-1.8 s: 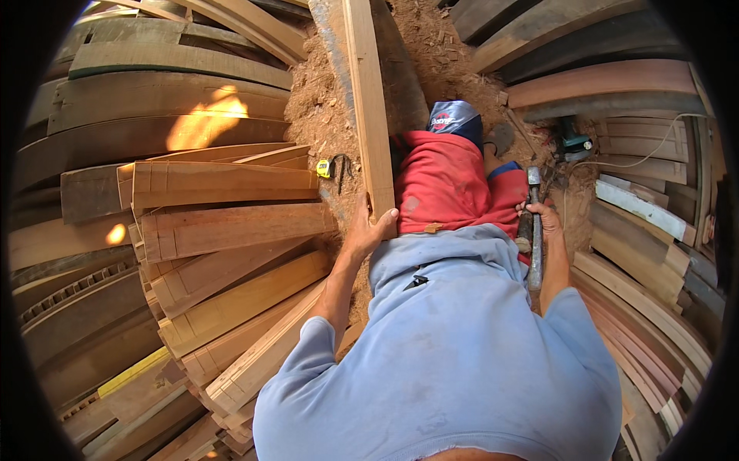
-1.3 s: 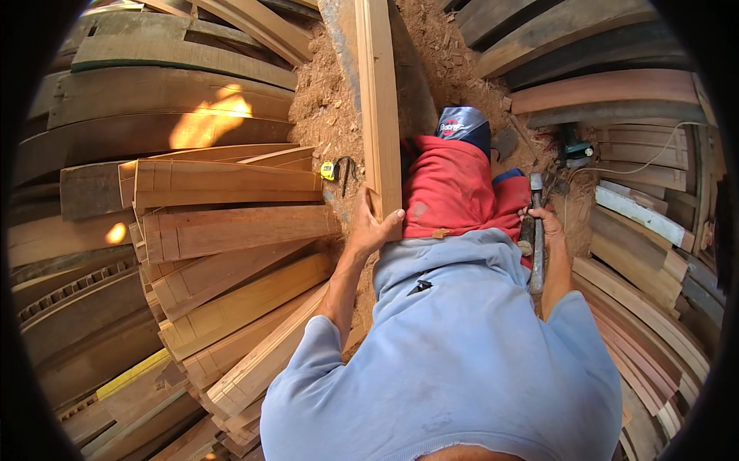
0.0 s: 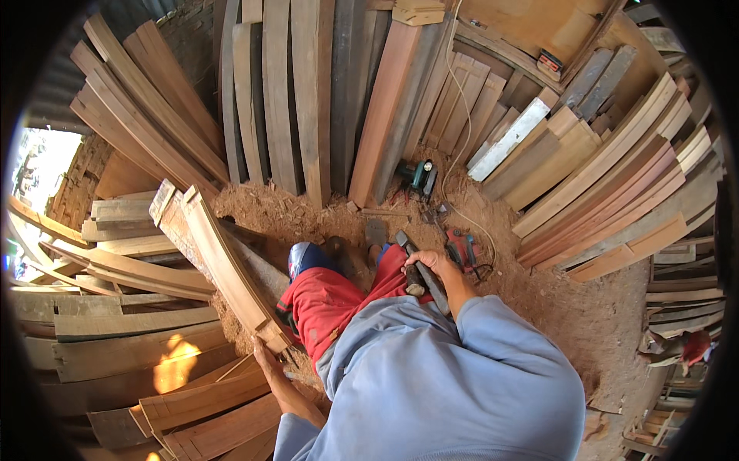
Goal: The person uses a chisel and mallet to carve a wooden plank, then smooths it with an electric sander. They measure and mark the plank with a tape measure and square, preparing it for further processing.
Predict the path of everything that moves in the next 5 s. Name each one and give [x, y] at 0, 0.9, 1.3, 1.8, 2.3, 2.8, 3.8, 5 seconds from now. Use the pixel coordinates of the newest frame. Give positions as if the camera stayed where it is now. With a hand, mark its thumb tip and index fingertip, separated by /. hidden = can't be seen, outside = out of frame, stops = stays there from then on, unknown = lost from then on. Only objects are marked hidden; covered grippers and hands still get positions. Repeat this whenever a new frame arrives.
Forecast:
dark hatchet-shaped mallet: [420, 265] [420, 258] [415, 259] [415, 255] [392, 238] [333, 232] [328, 253] [352, 230]
chisel with worn round handle end: [412, 274] [416, 271] [413, 272] [412, 270] [392, 261] [336, 258] [335, 282] [301, 261]
left hand: [248, 336]/[260, 332] [258, 335]/[267, 330] [256, 338]/[265, 333] [253, 335]/[263, 329] [252, 354]/[263, 348] [246, 334]/[239, 332] [344, 293]/[332, 265] [320, 265]/[316, 255]
right hand: [408, 262]/[404, 266] [409, 259]/[406, 262] [404, 258]/[401, 262] [406, 254]/[402, 257] [385, 239]/[379, 242] [325, 235]/[318, 237] [323, 247]/[319, 256] [345, 249]/[365, 256]

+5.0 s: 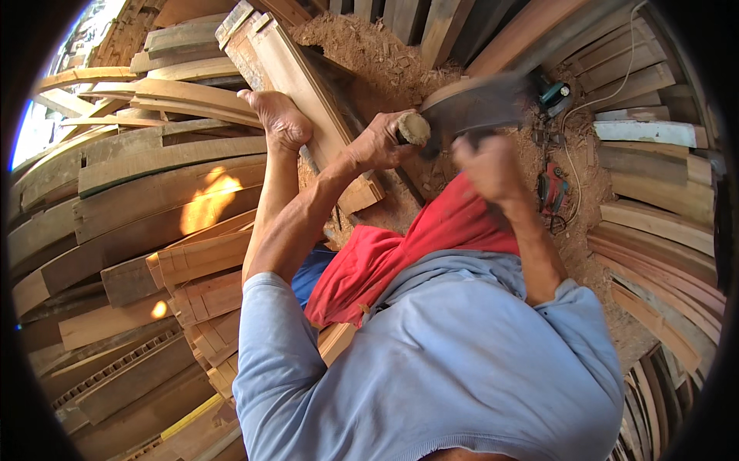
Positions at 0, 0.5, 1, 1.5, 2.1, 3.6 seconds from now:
dark hatchet-shaped mallet: [479, 127] [457, 137] [532, 120] [456, 135] [589, 101] [454, 98]
chisel with worn round handle end: [398, 134] [402, 145] [388, 123] [402, 140] [379, 131] [290, 163]
left hand: [420, 149]/[420, 134] [416, 156]/[415, 142] [421, 120]/[407, 118] [422, 151]/[421, 133] [412, 127]/[398, 124] [303, 140]/[295, 146]
right hand: [461, 145]/[479, 165] [455, 160]/[469, 158] [501, 123]/[505, 127] [452, 154]/[466, 155] [561, 85]/[563, 90] [414, 117]/[427, 110]

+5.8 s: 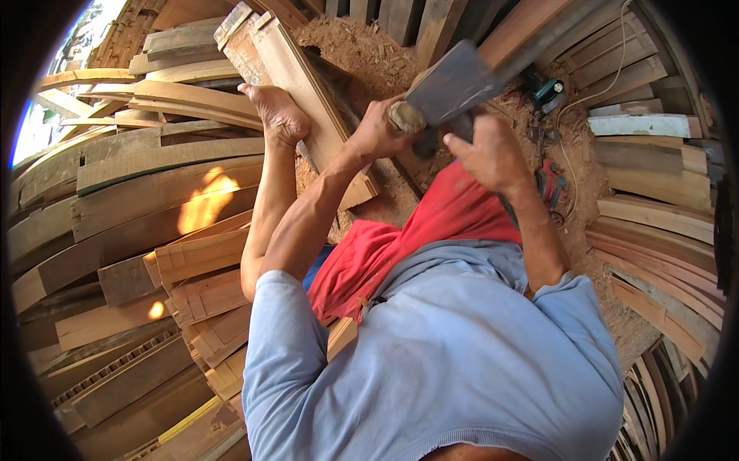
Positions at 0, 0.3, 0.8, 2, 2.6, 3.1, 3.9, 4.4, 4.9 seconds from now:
dark hatchet-shaped mallet: [462, 113] [477, 106] [473, 119] [440, 96] [345, 128] [533, 109] [510, 109] [482, 126] [451, 134]
chisel with worn round handle end: [397, 123] [409, 119] [308, 122] [292, 143] [304, 149] [385, 127] [405, 133] [401, 131] [454, 179]
left hand: [426, 126]/[417, 113] [426, 133]/[423, 114] [326, 93]/[312, 97] [300, 119]/[288, 123] [324, 127]/[309, 117] [412, 126]/[401, 116] [419, 146]/[418, 133] [423, 139]/[419, 115] [400, 194]/[370, 160]
right hand: [447, 125]/[462, 123] [461, 122]/[469, 121] [443, 130]/[453, 129] [400, 117]/[413, 105] [338, 162]/[345, 137] [502, 113]/[507, 111] [471, 119]/[480, 127] [461, 135]/[466, 136] [443, 149]/[446, 148]

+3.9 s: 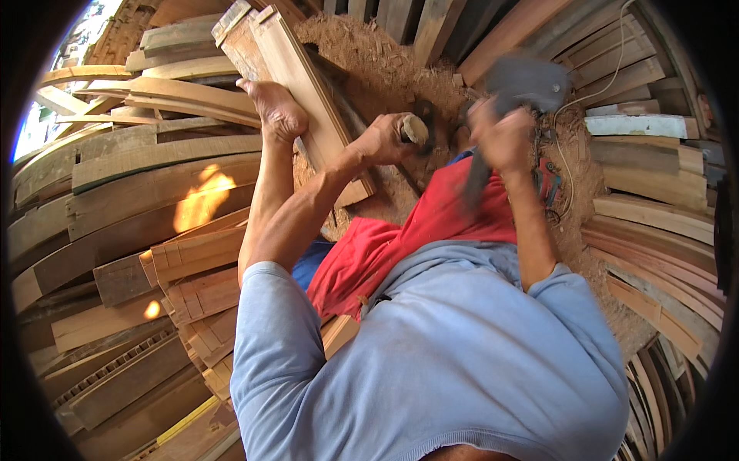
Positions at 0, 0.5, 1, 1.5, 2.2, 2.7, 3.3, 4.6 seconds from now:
dark hatchet-shaped mallet: [508, 109] [481, 126] [450, 134] [456, 138] [392, 124] [319, 176] [248, 72] [290, 89]
chisel with worn round handle end: [403, 133] [400, 131] [452, 179] [453, 179] [285, 154] [293, 162] [299, 156] [294, 149]
left hand: [417, 146]/[416, 133] [421, 139]/[418, 115] [398, 194]/[368, 160] [437, 197]/[421, 154] [298, 133]/[281, 134] [306, 139]/[293, 141] [314, 137]/[302, 135] [307, 128]/[296, 131]
right hand: [469, 119]/[478, 127] [460, 135]/[464, 136] [442, 149]/[445, 148] [444, 148]/[444, 147] [332, 153]/[338, 140] [277, 185]/[293, 175] [209, 126]/[211, 104] [268, 137]/[266, 108]

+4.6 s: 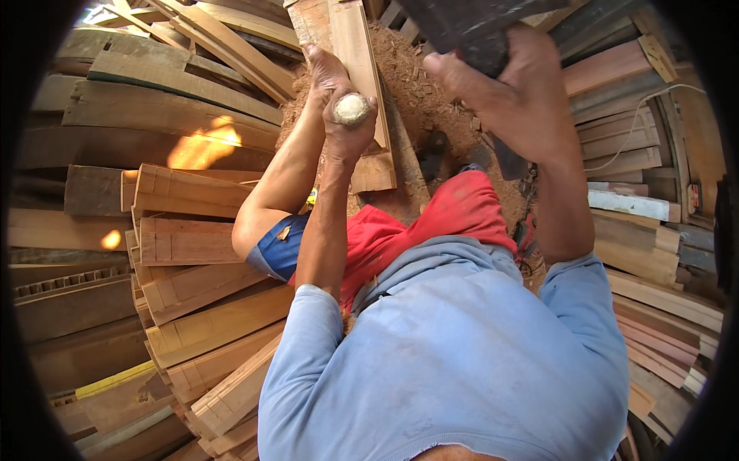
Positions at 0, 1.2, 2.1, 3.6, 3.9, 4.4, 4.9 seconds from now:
light wooden plank with tenon ends: [363, 78] [363, 78] [363, 78] [363, 78] [363, 78] [342, 84] [348, 86]
dark hatchet-shaped mallet: [479, 40] [416, 71] [402, 86] [539, 173] [562, 203] [548, 181] [523, 193]
chisel with worn round handle end: [351, 113] [348, 114] [371, 115] [520, 205] [541, 226] [528, 207] [514, 226]
left hand: [372, 99]/[361, 98] [372, 105]/[363, 102] [397, 104]/[387, 95] [351, 143]/[333, 114] [348, 137]/[302, 126] [351, 173]/[305, 155] [347, 177]/[321, 175]
right hand: [437, 59]/[440, 41] [415, 104]/[421, 78] [415, 105]/[423, 87] [528, 175]/[525, 171] [549, 201]/[547, 198] [536, 181]/[534, 182] [508, 206]/[510, 201]

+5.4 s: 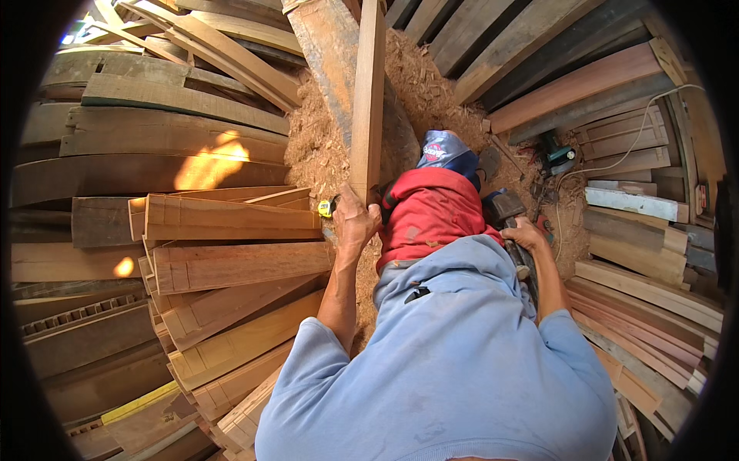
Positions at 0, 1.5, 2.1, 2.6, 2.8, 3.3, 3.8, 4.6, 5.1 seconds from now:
light wooden plank with tenon ends: [368, 98] [353, 112] [356, 113] [354, 114] [355, 114] [345, 100] stops
dark hatchet-shaped mallet: [510, 221] [509, 222] [511, 222] [510, 221] [511, 222] [519, 218] [526, 152] [508, 66] [376, 111]
chisel with worn round handle end: [516, 254] [517, 249] [518, 249] [517, 247] [520, 249] [522, 247] [525, 179] [524, 94] [422, 108]
left hand: [368, 204]/[349, 191] [345, 197]/[332, 185] [356, 198]/[351, 186] [363, 193]/[354, 181] [350, 191]/[346, 186] [343, 187]/[339, 185] [371, 167]/[327, 147] [431, 218]/[383, 190] [427, 106]/[381, 86]
right hand: [503, 235]/[504, 230] [502, 231]/[500, 225] [503, 230]/[503, 226] [504, 229]/[503, 226] [503, 227]/[503, 224] [509, 224]/[509, 220] [517, 158]/[515, 157] [502, 82]/[499, 83] [389, 119]/[385, 122]

